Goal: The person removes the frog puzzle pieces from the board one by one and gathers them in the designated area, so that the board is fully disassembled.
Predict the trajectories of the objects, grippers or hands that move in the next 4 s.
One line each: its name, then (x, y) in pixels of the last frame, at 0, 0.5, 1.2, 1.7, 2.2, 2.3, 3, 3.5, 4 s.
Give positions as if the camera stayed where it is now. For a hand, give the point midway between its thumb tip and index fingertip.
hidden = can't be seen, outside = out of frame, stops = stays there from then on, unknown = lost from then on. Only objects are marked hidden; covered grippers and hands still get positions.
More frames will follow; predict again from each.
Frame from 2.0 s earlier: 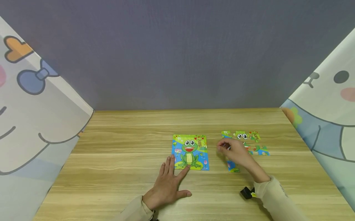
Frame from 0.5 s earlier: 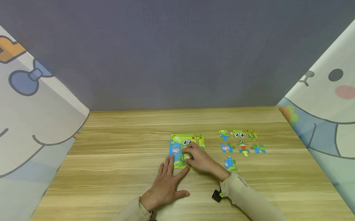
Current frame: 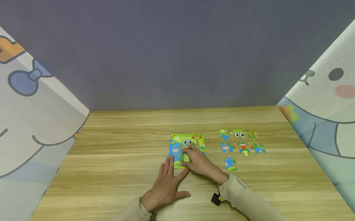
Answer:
green frog belly and legs puzzle piece: (186, 160) (186, 161) (186, 160) (186, 160) (186, 162) (187, 162) (189, 161) (192, 153) (208, 149)
right hand: (181, 162) (181, 163) (181, 164) (180, 163) (183, 165) (184, 166) (190, 161) (196, 153) (212, 147)

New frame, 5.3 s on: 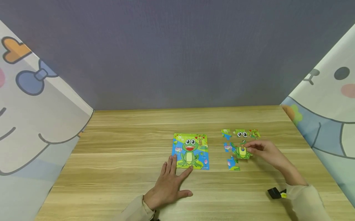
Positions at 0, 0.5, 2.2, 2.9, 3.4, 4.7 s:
green frog belly and legs puzzle piece: (242, 153) (250, 160) (250, 164) stops
right hand: (249, 151) (258, 159) (226, 149) (197, 153) (193, 158) (200, 162)

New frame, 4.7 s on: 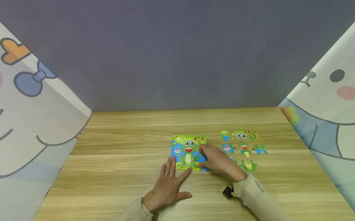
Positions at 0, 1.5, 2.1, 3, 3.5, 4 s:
blue corner puzzle piece with pink lotus: (201, 162) (212, 158) (231, 156) (255, 158) (267, 164) (268, 165)
right hand: (200, 163) (215, 153) (234, 151) (260, 153) (271, 159) (272, 160)

